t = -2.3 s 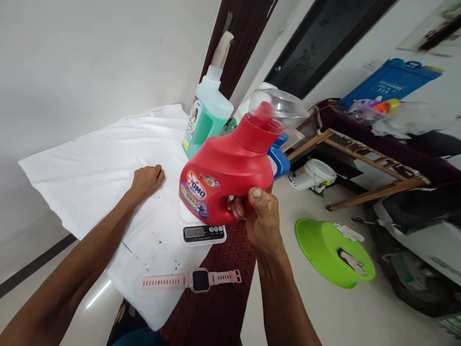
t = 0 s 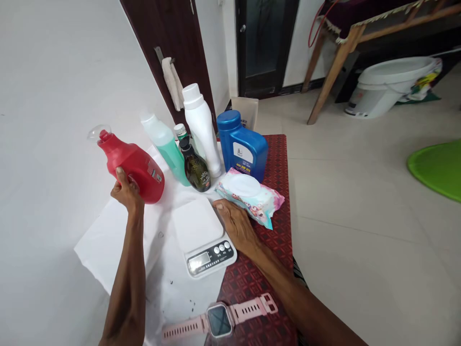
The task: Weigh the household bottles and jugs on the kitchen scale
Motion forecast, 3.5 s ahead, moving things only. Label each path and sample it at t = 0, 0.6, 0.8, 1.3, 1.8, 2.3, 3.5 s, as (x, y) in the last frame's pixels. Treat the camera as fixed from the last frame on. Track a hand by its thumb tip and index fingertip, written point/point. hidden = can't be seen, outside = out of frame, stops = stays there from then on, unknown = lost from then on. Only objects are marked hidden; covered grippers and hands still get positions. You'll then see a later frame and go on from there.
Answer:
red detergent jug: (135, 168) (147, 150) (147, 155) stops
dark olive pump bottle: (195, 168) (195, 168) (195, 168) (199, 171) (183, 205) (193, 225) (183, 214)
left hand: (118, 167)/(127, 185) (137, 150)/(145, 162) (144, 157)/(138, 161) (200, 152)/(188, 155) (182, 185)/(169, 174) (194, 209)/(183, 193) (193, 225)/(179, 213)

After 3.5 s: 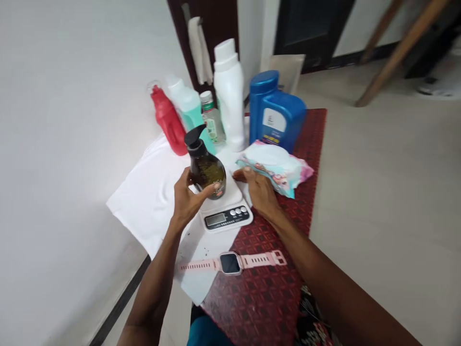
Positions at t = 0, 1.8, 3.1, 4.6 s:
dark olive pump bottle: (207, 170) (112, 171) stops
translucent jug of green liquid: (190, 111) (193, 112) (135, 161) (175, 156)
left hand: (215, 182)/(201, 173) (209, 119)/(198, 126) (96, 168)/(118, 193) (131, 163)/(148, 183)

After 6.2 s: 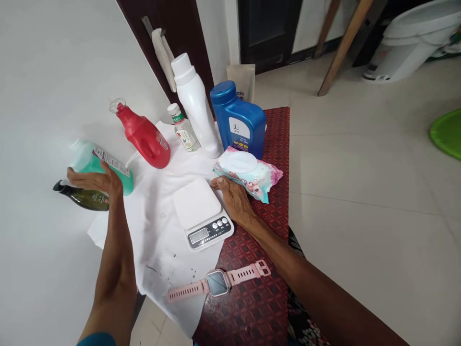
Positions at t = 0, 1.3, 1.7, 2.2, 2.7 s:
red detergent jug: (145, 136) (85, 206) (151, 183) (169, 176) (85, 214)
left hand: (107, 158)/(84, 159) (66, 223)/(79, 243) (130, 198)/(132, 220) (150, 192)/(150, 212) (124, 206)/(137, 199)
right hand: (221, 178)/(212, 190) (221, 178)/(210, 190) (222, 176)/(209, 191) (219, 176)/(216, 192) (221, 177)/(221, 194)

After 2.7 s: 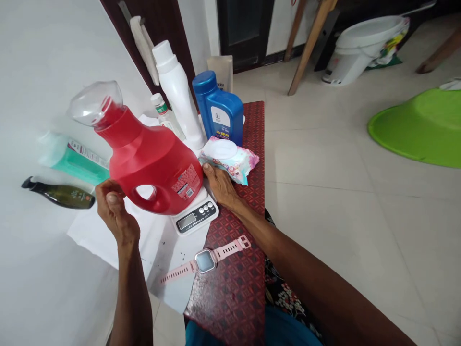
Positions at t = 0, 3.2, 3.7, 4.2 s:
pink and blue wet wipes pack: (229, 159) (200, 169) (179, 187) (107, 198)
left hand: (110, 191)/(123, 187) (220, 174)/(191, 130) (193, 193)/(159, 167) (166, 205)/(147, 161)

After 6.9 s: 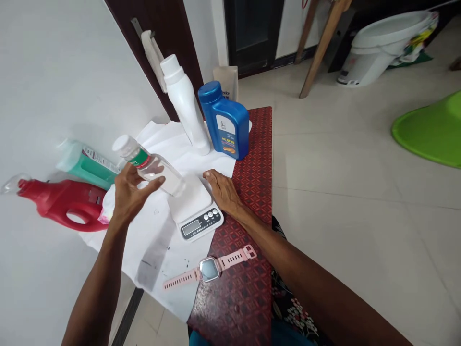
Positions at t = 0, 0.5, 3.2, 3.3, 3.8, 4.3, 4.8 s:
small clear bottle with green label: (151, 167) (173, 186) (103, 148) stops
white detergent jug: (186, 105) (186, 105) (149, 137) (137, 141) (143, 169) (155, 162) (155, 160)
left hand: (165, 177)/(154, 161) (183, 197)/(170, 173) (137, 129)/(138, 149) (124, 136)/(126, 157) (112, 174)/(112, 196) (131, 177)/(137, 197) (94, 198)/(119, 196)

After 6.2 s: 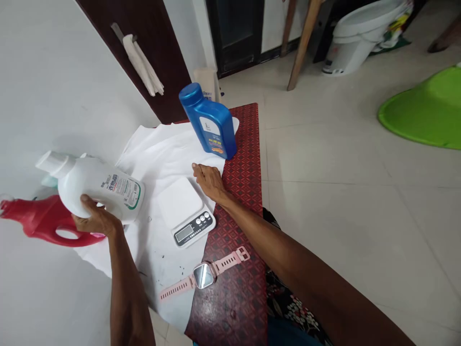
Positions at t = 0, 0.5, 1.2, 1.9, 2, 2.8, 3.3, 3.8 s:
white detergent jug: (97, 188) (78, 181) stops
blue plastic bottle: (210, 123) (210, 123) (198, 127) (144, 183) (151, 186) (152, 184) (108, 216) (79, 258)
left hand: (95, 189)/(87, 204) (202, 131)/(169, 128) (201, 131)/(188, 128) (140, 193)/(126, 187) (146, 197)/(131, 189) (123, 208)/(99, 182) (106, 226)/(94, 225) (77, 255)/(68, 274)

